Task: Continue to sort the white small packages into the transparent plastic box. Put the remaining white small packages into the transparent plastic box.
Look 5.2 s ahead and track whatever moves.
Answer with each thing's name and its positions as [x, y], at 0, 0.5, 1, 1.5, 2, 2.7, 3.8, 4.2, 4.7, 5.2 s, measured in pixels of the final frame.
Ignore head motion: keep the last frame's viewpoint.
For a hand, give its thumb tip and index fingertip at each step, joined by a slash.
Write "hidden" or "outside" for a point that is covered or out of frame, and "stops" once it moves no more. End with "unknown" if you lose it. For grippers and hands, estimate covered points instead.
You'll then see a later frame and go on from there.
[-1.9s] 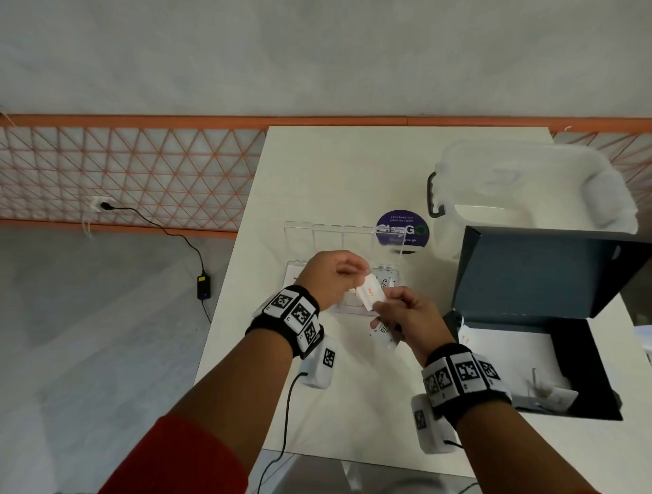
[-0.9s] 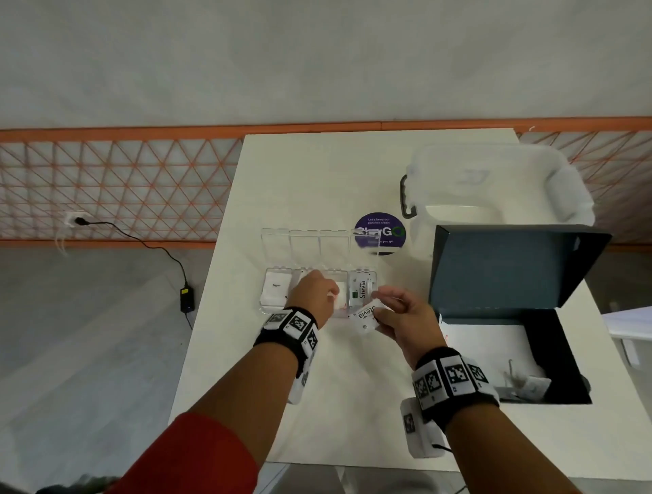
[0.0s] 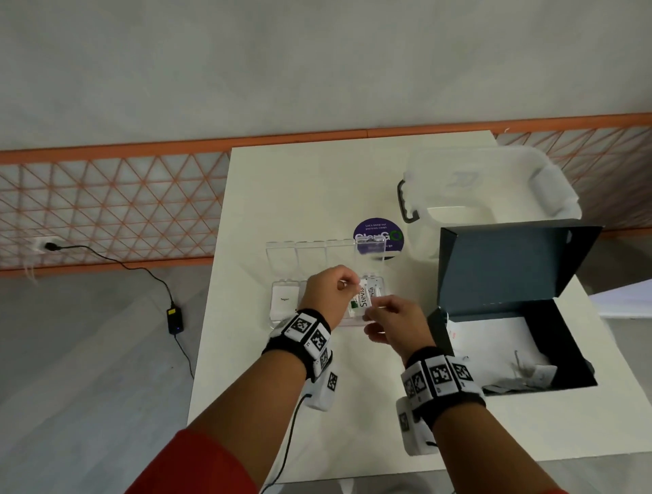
white Stevia sachet: [364, 295] [375, 297] [379, 297] [371, 296] stops
bunch of white sachets: [528, 378] [528, 378] [528, 378] [528, 378] [528, 378] [494, 365] [472, 361] [465, 363] [467, 369] [463, 370]
left hand: [358, 284]/[360, 283] [371, 293]/[377, 284] [375, 293]/[380, 282] [404, 366]/[406, 347] [416, 396]/[418, 348] [416, 396]/[418, 352] [465, 381]/[440, 307] stops
right hand: [368, 312]/[367, 307] [384, 303]/[380, 303] [410, 309]/[402, 308] [484, 315]/[483, 317] [504, 333]/[503, 330] [514, 380]/[505, 375] [463, 337]/[447, 326] [462, 348]/[435, 335] [507, 342]/[502, 342] [487, 372]/[482, 373]

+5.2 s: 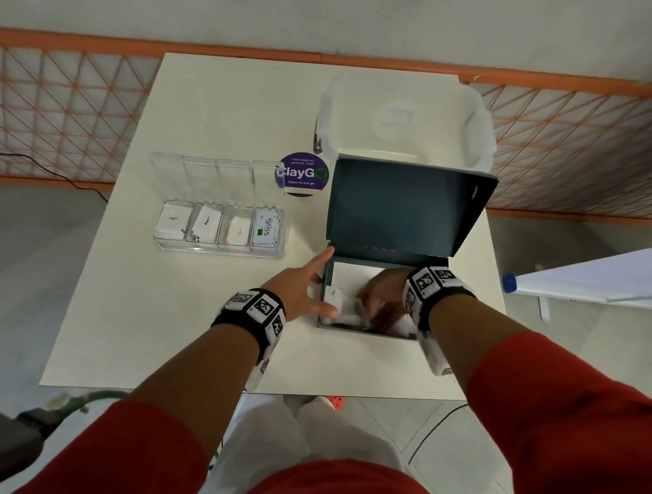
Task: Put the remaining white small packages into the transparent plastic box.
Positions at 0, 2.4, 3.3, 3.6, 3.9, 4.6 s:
dark cardboard box with hinged lid: [397, 252] [395, 254] [385, 253] [385, 251] [366, 241] [372, 243]
bunch of white sachets: [357, 314] [371, 315] [371, 315] [371, 315] [331, 301] [341, 313]
left hand: [337, 314]/[331, 247] [353, 301]/[357, 271] [379, 301]/[370, 283] [353, 278]/[352, 275] [317, 271]/[317, 261] [313, 271]/[316, 259]
right hand: [368, 315]/[363, 315] [414, 253]/[419, 253] [429, 271]/[431, 271] [397, 268]/[405, 269] [369, 295]/[375, 289] [305, 318]/[324, 308]

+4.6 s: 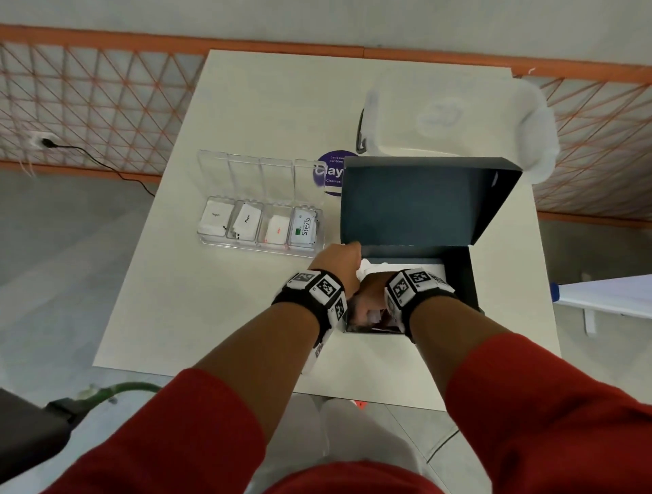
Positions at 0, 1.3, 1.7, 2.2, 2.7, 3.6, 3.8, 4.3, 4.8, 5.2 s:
dark cardboard box with hinged lid: [413, 247] [410, 247] [411, 247] [411, 247] [421, 257] [402, 259] stops
bunch of white sachets: [373, 316] [376, 308] [366, 315] [359, 317] [391, 299] [390, 320] [389, 321] [384, 294] [387, 287] [385, 278]
left hand: [350, 274]/[355, 262] [347, 278]/[354, 269] [350, 276]/[353, 264] [349, 274]/[354, 263] [351, 281]/[358, 270] [365, 308]/[359, 287] [360, 330]/[359, 302] [388, 276]/[386, 260] [387, 267]/[385, 257] [389, 239]/[388, 241]
right hand: [342, 321]/[360, 312] [395, 284]/[385, 277] [347, 328]/[363, 308] [357, 346]/[355, 313] [386, 310]/[383, 293] [384, 310]/[388, 303] [387, 313]/[388, 304] [385, 296]/[371, 281] [384, 282]/[378, 269] [375, 289]/[373, 268]

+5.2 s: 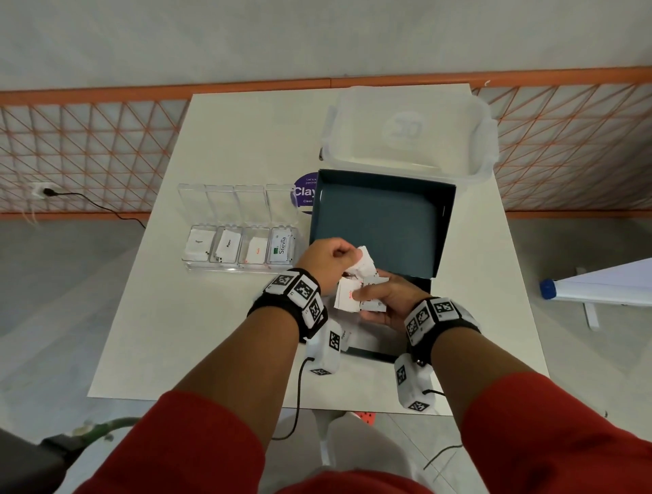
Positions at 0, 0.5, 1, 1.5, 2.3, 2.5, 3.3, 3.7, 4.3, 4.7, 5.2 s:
bunch of white sachets: [361, 287] [373, 284] [358, 305] [321, 302] [301, 322] [302, 322] [306, 323] [306, 322] [282, 284] [229, 221] [259, 234]
left hand: [358, 249]/[358, 252] [368, 266]/[359, 265] [350, 296]/[354, 278] [322, 298]/[329, 276] [296, 318]/[290, 312] [296, 317]/[293, 306] [300, 321]/[294, 301] [299, 321]/[293, 300] [276, 284]/[280, 265] [223, 214]/[216, 196] [200, 222]/[202, 226]
right hand: [351, 299]/[348, 278] [361, 279]/[360, 260] [352, 307]/[346, 295] [328, 275]/[322, 291] [315, 323]/[312, 307] [329, 335]/[323, 324] [345, 337]/[341, 337] [340, 338]/[342, 338] [303, 264]/[299, 259] [228, 195]/[216, 203] [244, 229]/[253, 213]

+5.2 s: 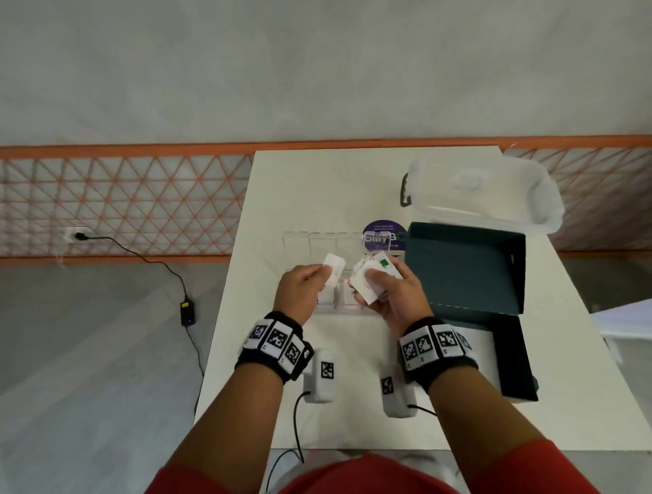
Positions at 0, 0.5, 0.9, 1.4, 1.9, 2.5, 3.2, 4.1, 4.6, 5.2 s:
bunch of white sachets: [374, 277] [406, 264] [402, 268] [390, 268] [392, 266] [394, 265] [389, 268] [388, 270] [400, 265] [394, 270]
white sachet with orange print: [333, 269] [352, 288] [355, 285] hidden hidden [350, 290] [350, 290] [350, 290] hidden hidden
white sachet with black print: hidden hidden hidden [376, 266] [364, 264] [323, 272] [325, 286] [326, 287] hidden hidden
white sachet with orange print: hidden hidden hidden hidden hidden [385, 263] [384, 269] [348, 260] [351, 286] [354, 294]
left hand: [326, 267]/[333, 270] [338, 286]/[345, 282] [352, 280]/[355, 278] [379, 275]/[370, 267] [369, 272]/[366, 258] [312, 269]/[326, 263] [321, 287]/[325, 279] [332, 261]/[336, 248] [341, 272]/[348, 269] [359, 267]/[365, 266]
right hand: [366, 273]/[371, 258] [400, 259]/[403, 246] [393, 266]/[396, 251] [383, 277]/[389, 256] [375, 282]/[385, 257] [379, 269]/[388, 253] [378, 275]/[380, 256] [374, 281]/[377, 261] [388, 273]/[392, 254] [394, 278]/[387, 259]

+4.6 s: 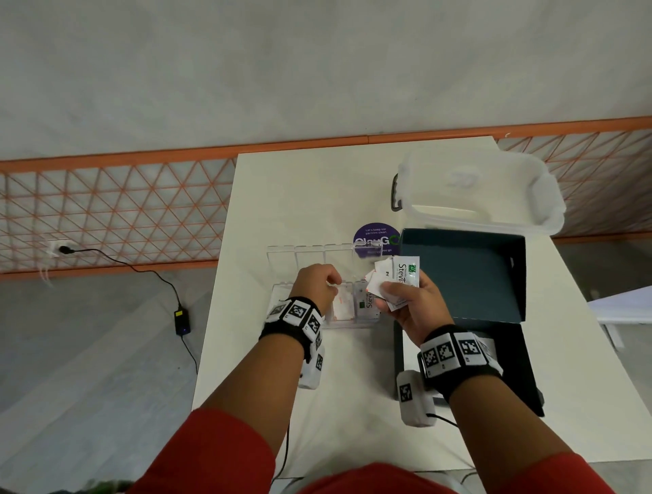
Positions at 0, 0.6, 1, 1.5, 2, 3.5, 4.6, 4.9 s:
bunch of white sachets: [393, 278] [387, 283] [382, 285] [389, 283] [397, 282] [395, 292] [414, 283] [405, 286]
white sachet with orange print: hidden [379, 293] [365, 292] [354, 292] [339, 300] hidden hidden hidden
white Stevia sachet: [406, 272] [399, 274] [394, 278] [400, 277] [409, 276] [372, 272] [373, 295] [373, 300]
left hand: [331, 287]/[339, 282] [349, 282]/[355, 281] [371, 301]/[359, 268] [351, 287]/[351, 277] [333, 297]/[335, 290] [363, 260]/[362, 262] [374, 298]/[373, 287] [374, 272]/[367, 269]
right hand: [381, 288]/[384, 266] [387, 292]/[379, 271] [375, 295]/[373, 272] [378, 293]/[379, 273] [388, 289]/[390, 269] [389, 297]/[391, 280] [408, 287]/[412, 272] [400, 292]/[402, 275]

